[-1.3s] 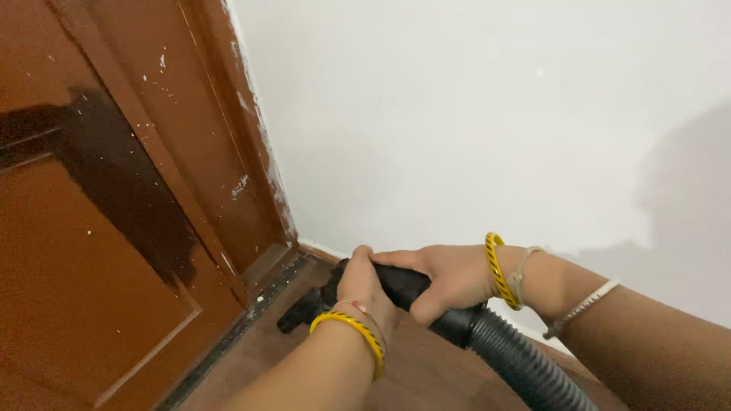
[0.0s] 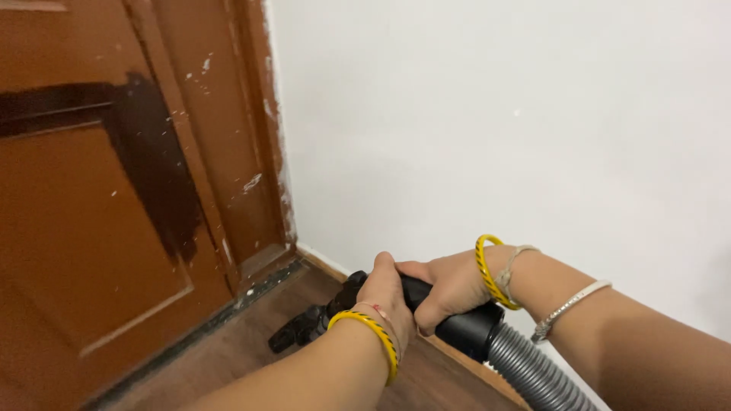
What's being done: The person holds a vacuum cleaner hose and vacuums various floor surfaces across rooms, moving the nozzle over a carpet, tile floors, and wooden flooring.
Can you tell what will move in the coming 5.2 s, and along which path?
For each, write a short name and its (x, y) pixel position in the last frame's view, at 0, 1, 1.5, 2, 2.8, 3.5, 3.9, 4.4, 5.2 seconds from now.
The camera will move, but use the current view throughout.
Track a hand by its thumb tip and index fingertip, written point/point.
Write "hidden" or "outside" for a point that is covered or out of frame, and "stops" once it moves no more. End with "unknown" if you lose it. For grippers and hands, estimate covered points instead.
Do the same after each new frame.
black vacuum wand with nozzle and grey hose: (409, 292) (545, 369) (659, 396) outside outside hidden hidden outside outside
left hand: (386, 257)/(405, 269) (544, 321)/(540, 318) (632, 344)/(638, 354) outside outside unknown
right hand: (426, 332)/(390, 283) outside/(506, 347) outside outside outside unknown

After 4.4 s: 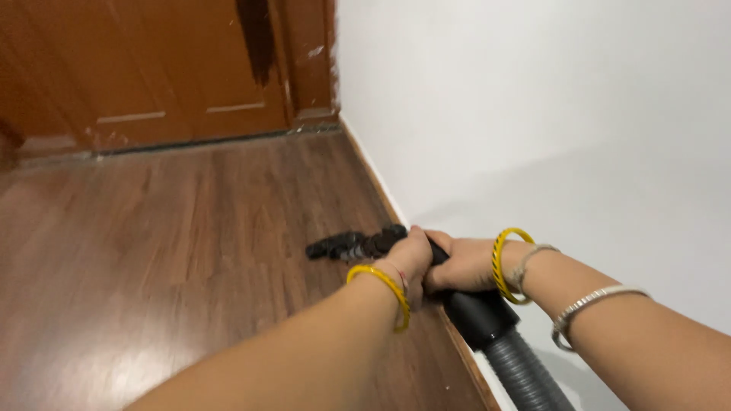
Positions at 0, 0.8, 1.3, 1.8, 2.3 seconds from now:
black vacuum wand with nozzle and grey hose: (432, 253) (440, 230) (532, 298) (489, 277) (411, 190)
left hand: (416, 226)/(430, 252) (431, 194)/(409, 224) (527, 261)/(511, 290) (483, 254)/(477, 277) (406, 177)/(405, 198)
right hand: (421, 291)/(412, 235) (433, 251)/(433, 217) (537, 340)/(525, 280) (497, 318)/(494, 255) (406, 199)/(409, 171)

